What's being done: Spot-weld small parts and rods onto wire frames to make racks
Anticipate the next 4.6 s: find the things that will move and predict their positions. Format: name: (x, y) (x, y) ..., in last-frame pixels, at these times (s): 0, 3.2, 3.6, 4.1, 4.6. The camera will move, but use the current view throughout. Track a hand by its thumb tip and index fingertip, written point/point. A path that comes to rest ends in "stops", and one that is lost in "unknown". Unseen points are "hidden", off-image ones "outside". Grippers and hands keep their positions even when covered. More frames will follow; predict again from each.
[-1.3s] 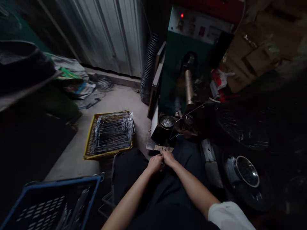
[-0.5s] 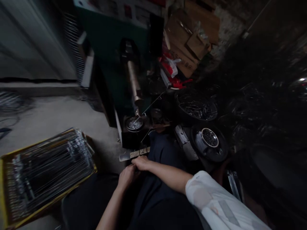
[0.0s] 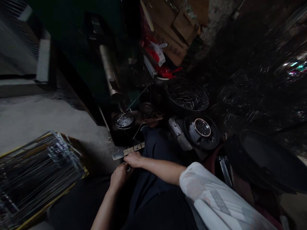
welded wire rack frame: (134, 110) (133, 114) (137, 120) (124, 148) (30, 160)
left hand: (132, 167)/(132, 166) (123, 126)/(123, 127) (121, 132)/(121, 131) (97, 146)/(99, 148) outside
right hand: (129, 164)/(127, 163) (144, 159)/(142, 156) (142, 163)/(142, 159) (142, 167)/(141, 162) (141, 166)/(141, 162)

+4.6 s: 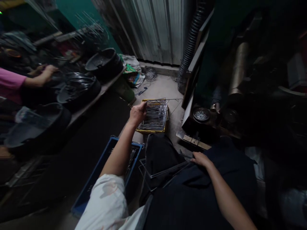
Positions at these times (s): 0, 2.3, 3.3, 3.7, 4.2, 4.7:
rectangular wire frame: hidden (163, 173) (178, 144) (197, 140) (189, 134) (202, 147)
left hand: (147, 106)/(147, 108) (153, 179)/(150, 177) (179, 128)/(176, 127) (193, 129)/(190, 130) (152, 145)/(152, 148) (173, 164)/(169, 148)
right hand: (192, 160)/(193, 157) (191, 156)/(192, 154) (204, 150)/(206, 148) (205, 150)/(206, 147) (211, 155)/(209, 151) (239, 151)/(237, 148)

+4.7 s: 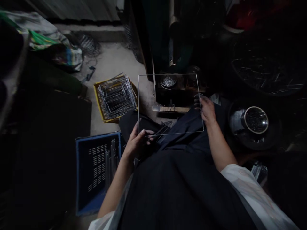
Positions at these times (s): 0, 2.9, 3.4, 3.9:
rectangular wire frame: (170, 105) hidden hidden (181, 111)
small U-shaped wire piece: hidden hidden (282, 81) (246, 95)
right hand: (200, 97)/(199, 96) (259, 79)/(260, 79) (284, 78)/(282, 80) (261, 84)/(258, 86)

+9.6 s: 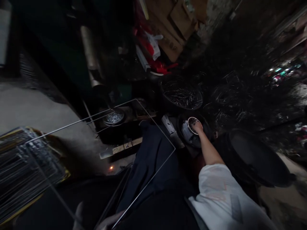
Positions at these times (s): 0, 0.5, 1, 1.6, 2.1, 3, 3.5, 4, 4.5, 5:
rectangular wire frame: hidden (126, 145) (124, 143) (124, 143) (121, 140) (126, 139) (125, 136) (122, 134) (99, 105) (89, 88)
small U-shaped wire piece: hidden (109, 111) (104, 111) (102, 111) (103, 108) (106, 106) (105, 104) (104, 104) (74, 74) (59, 56)
straight metal rod: hidden hidden hidden (124, 136) (123, 133) (126, 132) (125, 131) (124, 130) (105, 108) (92, 90)

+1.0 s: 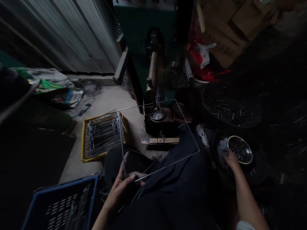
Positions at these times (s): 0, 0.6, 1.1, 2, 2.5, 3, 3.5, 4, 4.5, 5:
rectangular wire frame: (157, 137) (157, 137) (156, 134) (159, 135) (159, 132) (158, 130) (150, 105) (148, 92) (148, 90) (148, 89)
small U-shaped wire piece: (151, 110) (150, 110) (151, 108) (153, 106) (153, 104) (152, 104) (143, 84) (139, 73) (140, 70) (141, 69)
straight metal rod: hidden (158, 132) (158, 129) (161, 130) (160, 128) (160, 127) (153, 107) (149, 94) (150, 91) (149, 90)
left hand: (137, 174)/(128, 157) (132, 173)/(128, 155) (134, 168)/(131, 151) (136, 168)/(132, 151) (136, 166)/(132, 150) (136, 165)/(131, 148) (131, 132)/(126, 118) (131, 118)/(127, 106) (132, 115)/(126, 103) (130, 112)/(126, 101)
right hand: (223, 153)/(223, 152) (168, 171)/(160, 145) (171, 165)/(160, 144) (173, 165)/(161, 143) (173, 163)/(161, 141) (171, 162)/(160, 140) (161, 128)/(160, 119) (160, 114)/(156, 104) (161, 112)/(158, 99) (159, 110)/(157, 98)

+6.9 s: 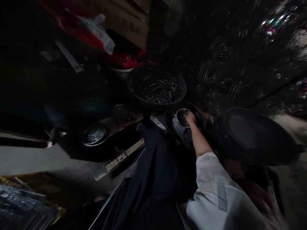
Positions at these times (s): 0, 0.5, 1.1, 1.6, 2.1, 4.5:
rectangular wire frame: hidden hidden (77, 188) (48, 204) (31, 203) hidden
straight metal rod: hidden hidden (79, 190) (59, 197) (32, 206) hidden
small metal pin: hidden hidden (156, 117) (69, 159) (48, 161) hidden
right hand: (184, 114)/(185, 114) (190, 115)/(189, 115) (154, 117)/(154, 117) (57, 163)/(69, 160) (38, 164)/(58, 158) (183, 122)/(185, 120)

